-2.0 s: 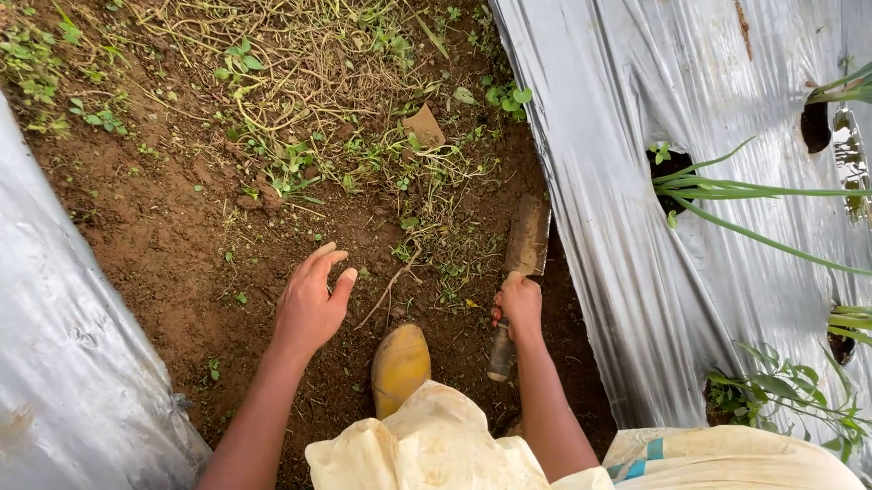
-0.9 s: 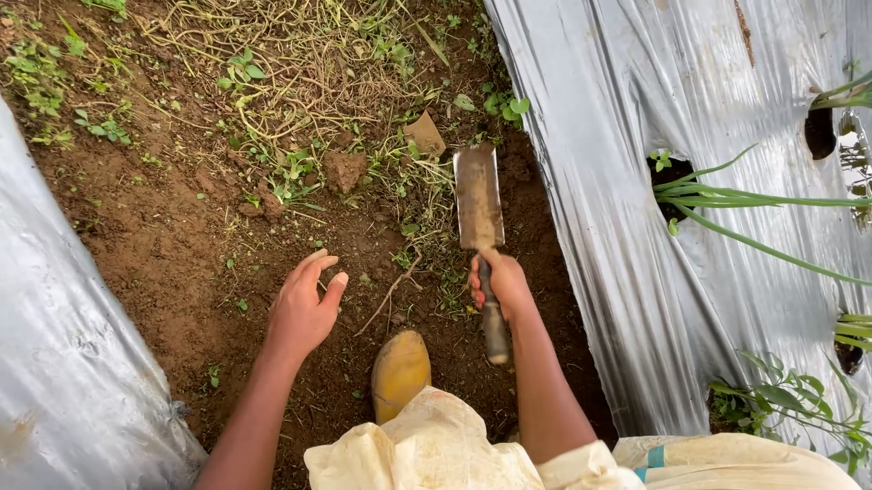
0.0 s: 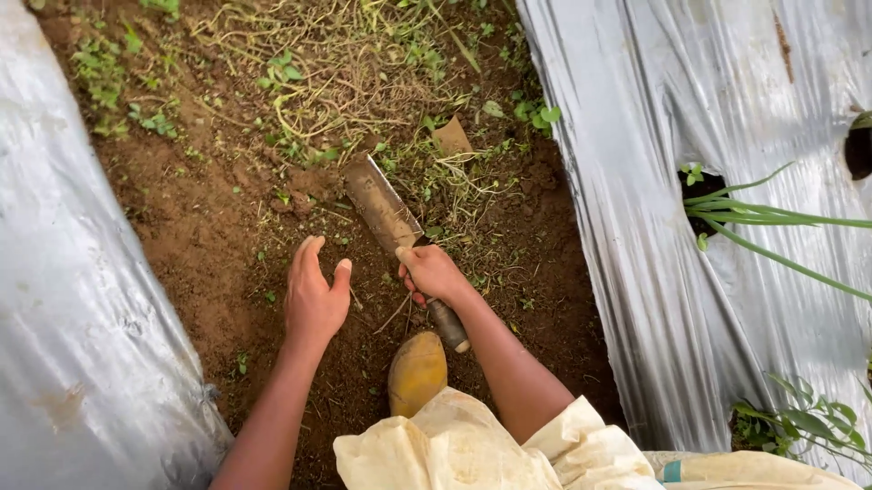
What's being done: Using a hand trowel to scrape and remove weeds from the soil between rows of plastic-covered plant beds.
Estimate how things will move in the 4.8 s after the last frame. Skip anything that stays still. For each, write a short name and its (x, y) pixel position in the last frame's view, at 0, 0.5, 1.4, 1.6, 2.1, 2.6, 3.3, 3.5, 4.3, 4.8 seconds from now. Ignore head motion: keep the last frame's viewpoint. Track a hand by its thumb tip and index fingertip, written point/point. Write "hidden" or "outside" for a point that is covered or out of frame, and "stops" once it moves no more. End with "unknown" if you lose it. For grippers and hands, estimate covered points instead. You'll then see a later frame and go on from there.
metal hand trowel: (401, 241) (377, 242) (371, 265) (378, 294) (502, 214) (483, 199) (495, 190) (516, 224) (541, 175) (536, 180)
small soil clod: (354, 170) (327, 171) (304, 188) (352, 201) (525, 119) (506, 136) hidden hidden hidden hidden
left hand: (344, 261)/(321, 238) (320, 256)/(282, 228) (367, 267)/(316, 216) (383, 281)/(351, 226) (389, 286)/(352, 230) (380, 278)/(344, 226) (371, 276)/(344, 228) (366, 272)/(342, 226) stops
right hand: (403, 252)/(401, 277) (387, 259)/(391, 279) (383, 284)/(391, 311) (391, 307)/(398, 335) (494, 228)/(495, 247) (479, 223)/(475, 252) (495, 216)/(496, 237) (514, 225)/(512, 246) (533, 185)/(526, 212) (530, 182)/(517, 210)

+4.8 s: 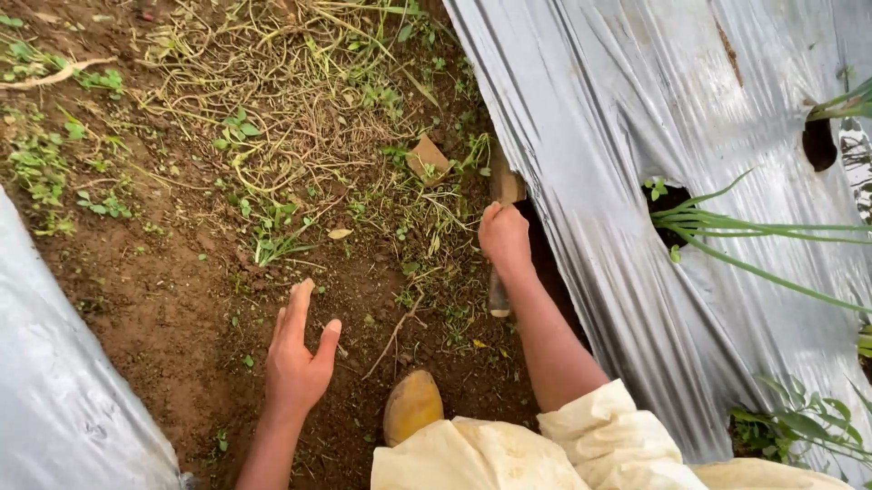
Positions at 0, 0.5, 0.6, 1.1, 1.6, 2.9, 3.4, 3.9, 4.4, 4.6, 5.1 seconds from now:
metal hand trowel: (504, 197) (510, 179) (507, 181) (495, 153) (385, 176) (473, 282) (515, 326) (433, 324) (456, 272) (428, 255) (478, 185)
clump of green weeds: (429, 225) (429, 225) (429, 225) (429, 225) hidden (389, 241) (384, 237) (370, 238) (361, 240) (355, 235) (362, 240)
left hand: (337, 318)/(309, 276) (356, 327)/(332, 285) (350, 323)/(326, 281) (343, 321)/(317, 279) (330, 315)/(306, 276) (330, 317)/(289, 286) (353, 330)/(296, 291) (344, 324)/(287, 291) (346, 323)/(287, 293) (349, 322)/(293, 295) (354, 321)/(312, 294)
right hand: (498, 201)/(490, 229) (496, 184)/(507, 207) (491, 188)/(497, 217) (480, 155)/(485, 192) (389, 202)/(404, 218) (460, 303)/(456, 317) (496, 345)/(484, 362) (429, 344)/(428, 359) (440, 288)/(435, 309) (426, 276)/(433, 287) (464, 199)/(463, 222)

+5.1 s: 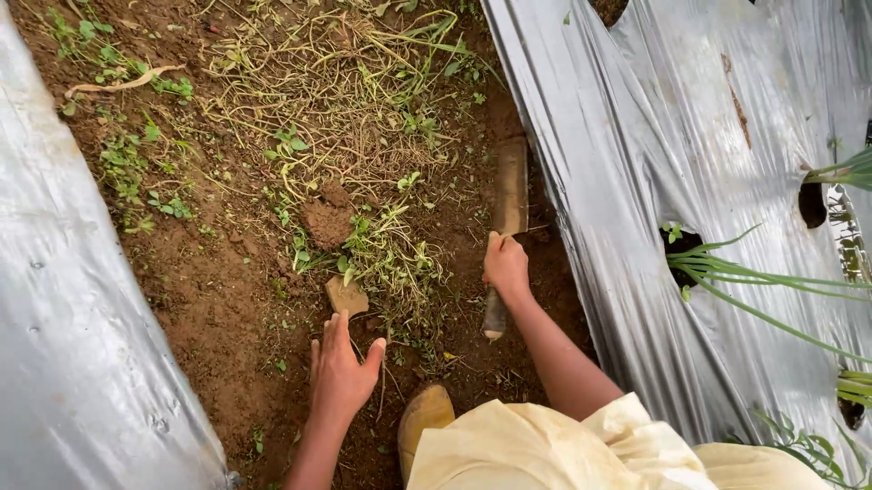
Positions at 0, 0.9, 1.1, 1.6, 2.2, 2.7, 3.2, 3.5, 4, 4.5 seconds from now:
metal hand trowel: (508, 220) outside (546, 11) (497, 104) (497, 87) (492, 97) (473, 99) (476, 101) (459, 124) (441, 111)
left hand: (383, 340)/(343, 311) (385, 346)/(357, 321) (369, 344)/(345, 321) (356, 341)/(335, 321) (376, 293)/(322, 274) (385, 284)/(318, 265) (394, 286)/(327, 263) (396, 289)/(333, 264) (398, 290)/(337, 264) (404, 291)/(337, 266)
right hand: (494, 233)/(490, 253) outside (550, 63)/(552, 78) (493, 132)/(492, 150) (477, 124)/(478, 140) (482, 122)/(484, 139) (466, 127)/(470, 138) (460, 134)/(463, 149) (456, 148)/(460, 160) (440, 132)/(445, 148)

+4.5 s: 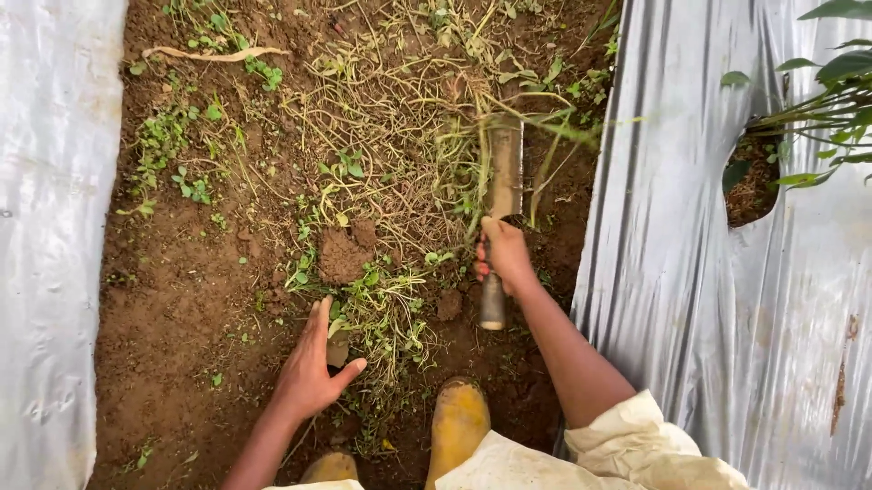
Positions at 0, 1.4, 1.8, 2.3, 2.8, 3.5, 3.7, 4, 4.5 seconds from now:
metal hand trowel: (501, 204) (494, 211) (549, 229) (542, 237) (557, 234) (532, 218) (510, 214) (503, 211) (441, 309)
left hand: (369, 361)/(323, 298) (341, 359)/(289, 320) (356, 359)/(320, 315) (350, 358)/(321, 315) (350, 358)/(320, 315) (350, 361)/(320, 316) (353, 357)/(322, 313) (360, 362)/(328, 312) (253, 384)/(246, 359)
right hand: (491, 222)/(487, 240) (473, 248)/(471, 266) (515, 250)/(507, 259) (522, 260)/(518, 273) (528, 260)/(521, 273) (500, 241)/(497, 255) (495, 237)/(492, 249) (493, 236)/(496, 248) (461, 336)/(475, 340)

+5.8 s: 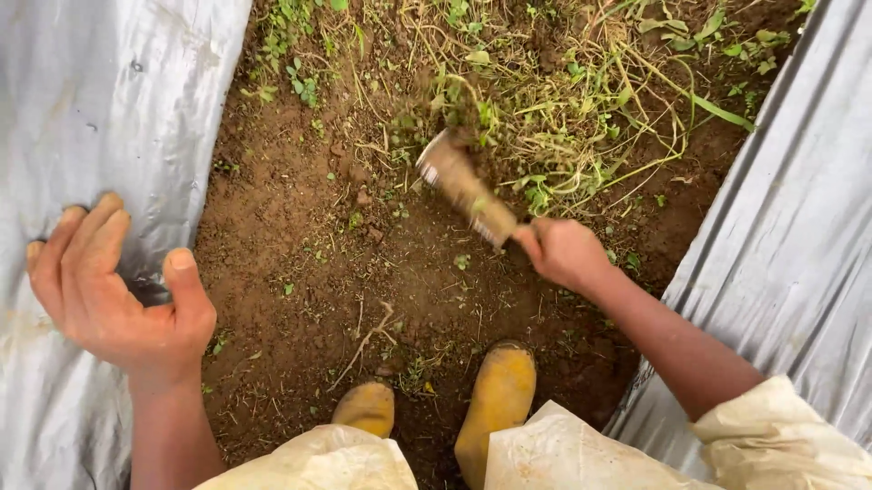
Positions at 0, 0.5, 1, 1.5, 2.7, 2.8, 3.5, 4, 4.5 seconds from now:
metal hand trowel: (493, 222) (501, 225) (499, 235) (516, 240) (399, 255) (446, 193) (347, 199) (304, 192) (332, 152)
small yellow leaf: (428, 387) (428, 387) (429, 350) (430, 321) hidden hidden hidden hidden hidden
left hand: (174, 252)/(129, 223) (176, 259)/(133, 230) (414, 420)/(447, 368) (414, 325)/(420, 310) (113, 269)/(64, 237) (96, 216)/(48, 180) outside outside outside
right hand: (515, 238)/(532, 258) (522, 240)/(544, 261) (521, 244)/(547, 262) (538, 258)/(552, 265) (439, 250)/(454, 267) (467, 212)/(472, 232) (379, 208)/(385, 231) (332, 209)/(346, 218) (350, 188)/(339, 207)

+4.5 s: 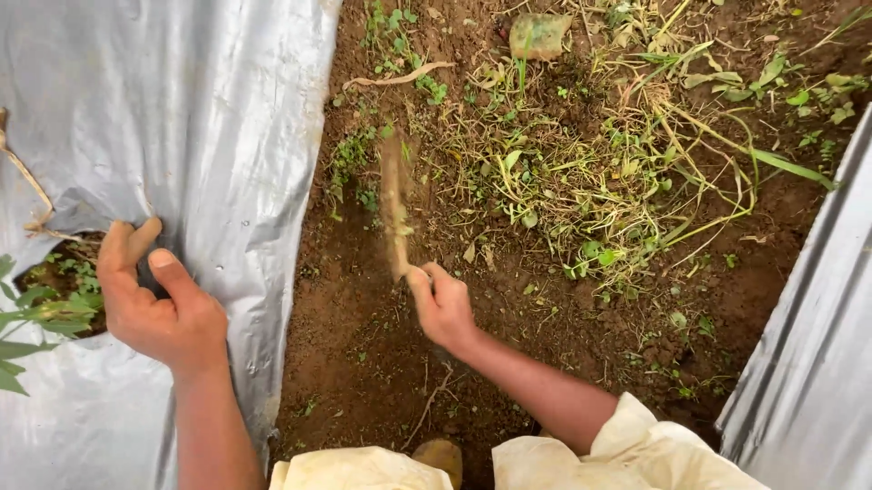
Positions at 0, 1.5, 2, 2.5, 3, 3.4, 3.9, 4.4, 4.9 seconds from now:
metal hand trowel: (399, 245) (329, 219) (326, 221) (327, 209) (365, 198) (354, 182) (335, 197) (350, 203) (328, 212)
left hand: (150, 258)/(124, 230) (138, 265)/(132, 244) (141, 262)/(130, 240) (142, 262)/(136, 241) (143, 260)/(131, 240) (142, 267)/(130, 245) (136, 266)/(123, 242) (135, 268)/(135, 244) (135, 264)/(120, 240)
right hand: (415, 275)/(408, 290) (333, 242)/(316, 251) (339, 242)/(327, 261) (341, 233)/(339, 253) (366, 217)/(365, 223) (362, 216)/(363, 232) (346, 221)/(340, 239) (351, 238)/(348, 265) (336, 234)/(332, 253)

